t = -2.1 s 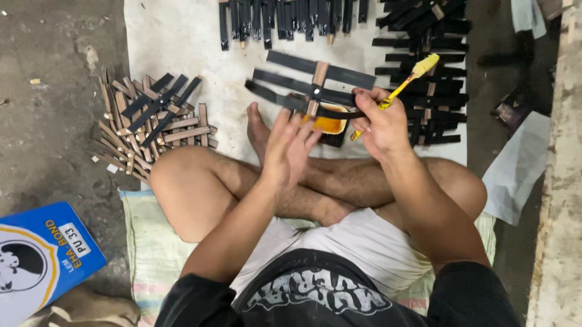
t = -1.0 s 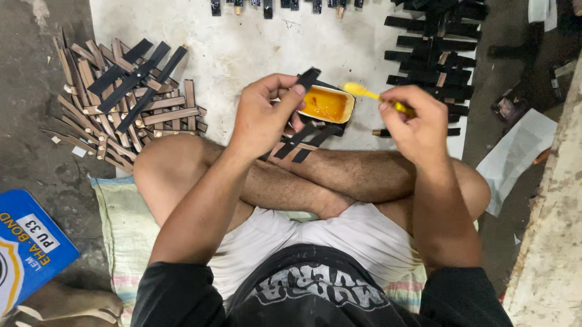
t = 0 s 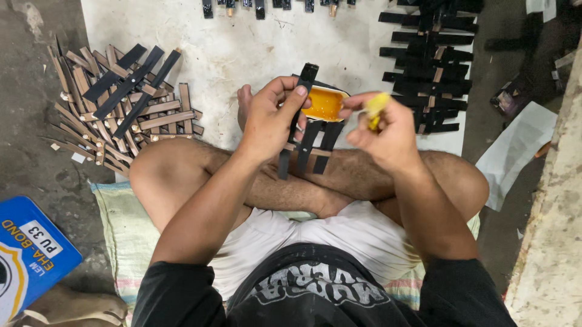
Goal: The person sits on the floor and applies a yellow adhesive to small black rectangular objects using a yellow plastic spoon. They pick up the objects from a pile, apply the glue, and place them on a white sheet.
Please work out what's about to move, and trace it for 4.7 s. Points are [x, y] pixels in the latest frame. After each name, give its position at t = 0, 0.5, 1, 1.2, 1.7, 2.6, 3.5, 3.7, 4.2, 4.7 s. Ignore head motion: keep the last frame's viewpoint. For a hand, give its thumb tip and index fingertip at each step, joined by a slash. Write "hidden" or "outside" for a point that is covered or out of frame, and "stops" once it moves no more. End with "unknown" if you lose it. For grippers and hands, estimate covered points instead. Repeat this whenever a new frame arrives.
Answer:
yellow glue brush: [376, 111] [366, 117] [347, 93] [364, 92] [373, 107] [351, 90] [354, 100] [332, 105] [338, 110] [329, 111]
black three-strip sandal strap: [306, 144] [298, 136] [291, 140] [288, 139] [310, 148] [291, 146] [273, 65] [257, 58] [269, 66] [277, 70]
left hand: [303, 89]/[309, 87] [319, 106]/[318, 97] [313, 110]/[315, 95] [308, 105]/[309, 90] [331, 125]/[327, 99] [319, 125]/[301, 89] [296, 85]/[293, 77] [281, 76]/[278, 69] [291, 85]/[286, 85] [296, 89]/[292, 90]
right hand: [348, 125]/[350, 106] [354, 130]/[362, 108] [364, 98]/[365, 94] [372, 98]/[374, 93] [344, 120]/[351, 108] [368, 101]/[370, 94] [347, 97]/[347, 92] [337, 111]/[336, 107] [352, 113]/[349, 108] [343, 115]/[343, 109]

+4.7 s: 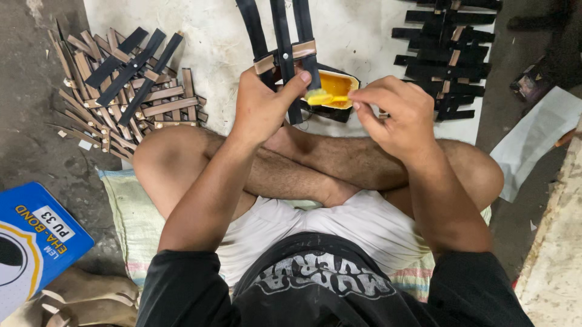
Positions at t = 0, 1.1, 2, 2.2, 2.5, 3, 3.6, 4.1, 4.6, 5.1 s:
yellow glue brush: [340, 98] [400, 84] [329, 118] [376, 121] [412, 75] [412, 63] [396, 65] [389, 73] [387, 78] [361, 69]
black three-strip sandal strap: [286, 55] [337, 91] [288, 38] [290, 35] [352, 93] outside outside stops
black three-strip sandal strap: [135, 65] [135, 65] [135, 65] [135, 65] [135, 65] [135, 65] [124, 36] [117, 104] [393, 147] [303, 114]
left hand: [306, 75]/[302, 77] [337, 120]/[339, 104] [297, 69]/[300, 62] [299, 78]/[302, 63] [339, 106]/[336, 82] outside [170, 69]/[156, 38] [82, 30]/[79, 16] [323, 142]/[328, 135] [279, 45]/[289, 39]
right hand: [355, 102]/[354, 96] [371, 96]/[375, 75] [344, 119]/[345, 114] [362, 124]/[364, 106] [368, 88]/[374, 81] [394, 60]/[401, 49] [382, 64]/[387, 57] [371, 76]/[375, 66] [365, 81]/[348, 82] [349, 84]/[351, 80]

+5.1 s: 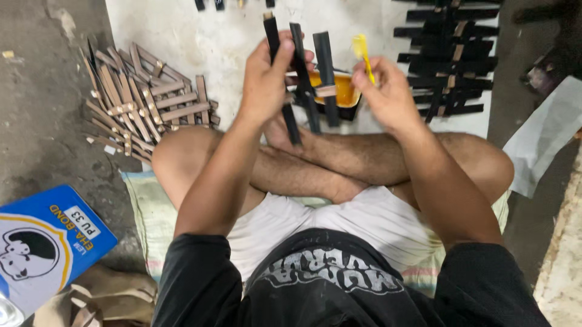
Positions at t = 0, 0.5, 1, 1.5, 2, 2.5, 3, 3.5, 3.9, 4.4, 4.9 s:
yellow glue brush: [366, 62] [360, 92] [361, 69] [353, 68] [405, 73] [384, 70] [364, 72] [363, 89] [370, 103] [361, 83] [372, 64]
black three-strip sandal strap: [305, 89] [295, 90] [303, 118] [315, 117] [325, 115] [311, 119] [296, 119] [306, 118] [297, 118] [301, 118] [303, 119]
left hand: [287, 42]/[297, 37] [298, 66]/[299, 62] [322, 82]/[323, 71] [326, 88]/[327, 79] [340, 98]/[336, 80] [330, 96]/[330, 80] [323, 93]/[323, 74] [323, 88]/[325, 76] [327, 98]/[318, 84] [330, 102]/[322, 80] [328, 103]/[318, 77]
right hand: [355, 77]/[358, 73] [368, 99]/[365, 93] [378, 77]/[378, 69] [372, 81]/[369, 70] [363, 88]/[366, 84] [382, 84]/[386, 69] [379, 75]/[377, 69] [361, 90]/[360, 85] [378, 104]/[375, 98] [381, 84]/[379, 79] [382, 75]/[386, 67]

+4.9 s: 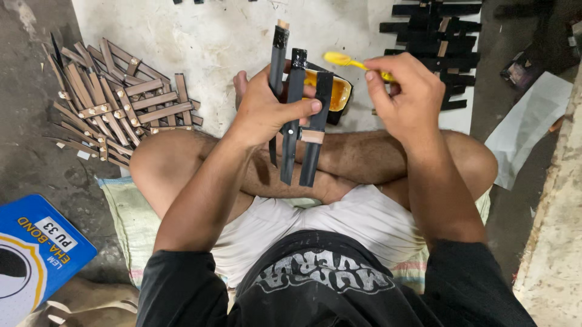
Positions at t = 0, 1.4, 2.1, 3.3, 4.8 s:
yellow glue brush: [358, 64] [346, 104] [329, 98] [318, 122] [371, 72]
black three-strip sandal strap: [291, 132] [272, 42] [281, 45] [270, 33] outside
left hand: [314, 106]/[303, 78] [289, 69]/[295, 58] [295, 74]/[299, 60] [272, 52]/[298, 42] outside
right hand: [368, 76]/[372, 67] [358, 102]/[356, 93] [342, 98]/[341, 92] [335, 123]/[331, 114] [357, 69]/[359, 62]

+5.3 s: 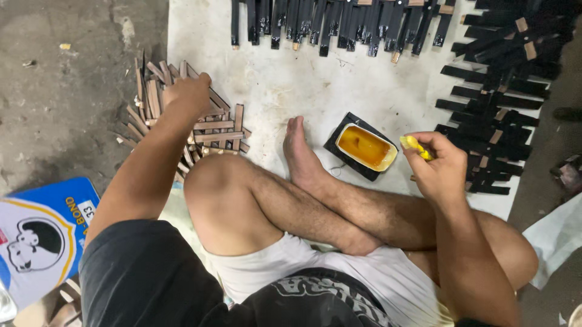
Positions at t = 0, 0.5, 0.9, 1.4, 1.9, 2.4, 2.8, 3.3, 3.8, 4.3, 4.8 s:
yellow glue brush: [418, 148] [434, 151] [429, 162] [514, 165] [435, 136] [399, 162] [425, 157] [413, 157] [435, 192] [423, 162] [417, 165]
black three-strip sandal strap: [175, 98] [152, 103] [273, 150] [400, 139] [314, 97] [328, 152] [339, 188] [339, 194] [358, 192] [340, 190] [337, 188]
left hand: [204, 96]/[202, 77] [137, 101]/[143, 91] [233, 140]/[242, 134] [366, 180]/[372, 147] [301, 90]/[313, 83] [330, 115]/[339, 104] [364, 152]/[369, 135] [364, 155]/[372, 136] [361, 143]/[380, 148] [375, 173]/[373, 157] [369, 171]/[366, 149]
right hand: [407, 144]/[411, 138] [422, 147]/[427, 140] [402, 160]/[399, 149] [465, 154]/[463, 147] [432, 145]/[440, 140] [407, 172]/[406, 166] [437, 166]/[441, 159] [426, 165]/[428, 157] [395, 186]/[403, 182] [428, 170]/[432, 163] [429, 170]/[433, 169]

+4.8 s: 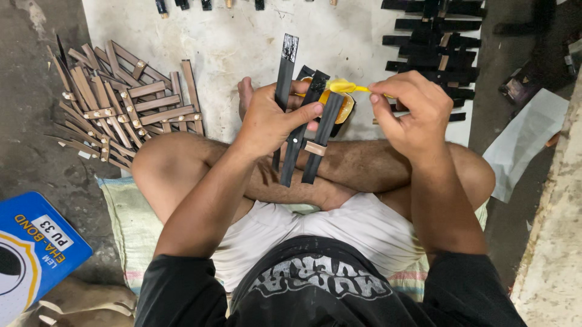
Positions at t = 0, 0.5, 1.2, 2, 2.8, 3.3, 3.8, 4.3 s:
yellow glue brush: [358, 88] [365, 101] [361, 93] [388, 86] [362, 120] [338, 112] [335, 121] [322, 114]
black three-strip sandal strap: [296, 139] [307, 148] [290, 141] [320, 99] [263, 55] [279, 71] [276, 70] [279, 64]
left hand: [318, 108]/[312, 90] [332, 120]/[329, 105] [320, 115]/[297, 80] [315, 107]/[332, 88] [280, 74]/[285, 58] [291, 91]/[302, 80] [287, 89]/[299, 78] [293, 84]/[298, 72]
right hand: [371, 90]/[373, 86] [350, 109]/[356, 94] [376, 94]/[375, 90] [351, 106]/[353, 92] [364, 120]/[359, 114] [358, 112]/[351, 106] [358, 123]/[350, 116] [346, 117]/[339, 111]

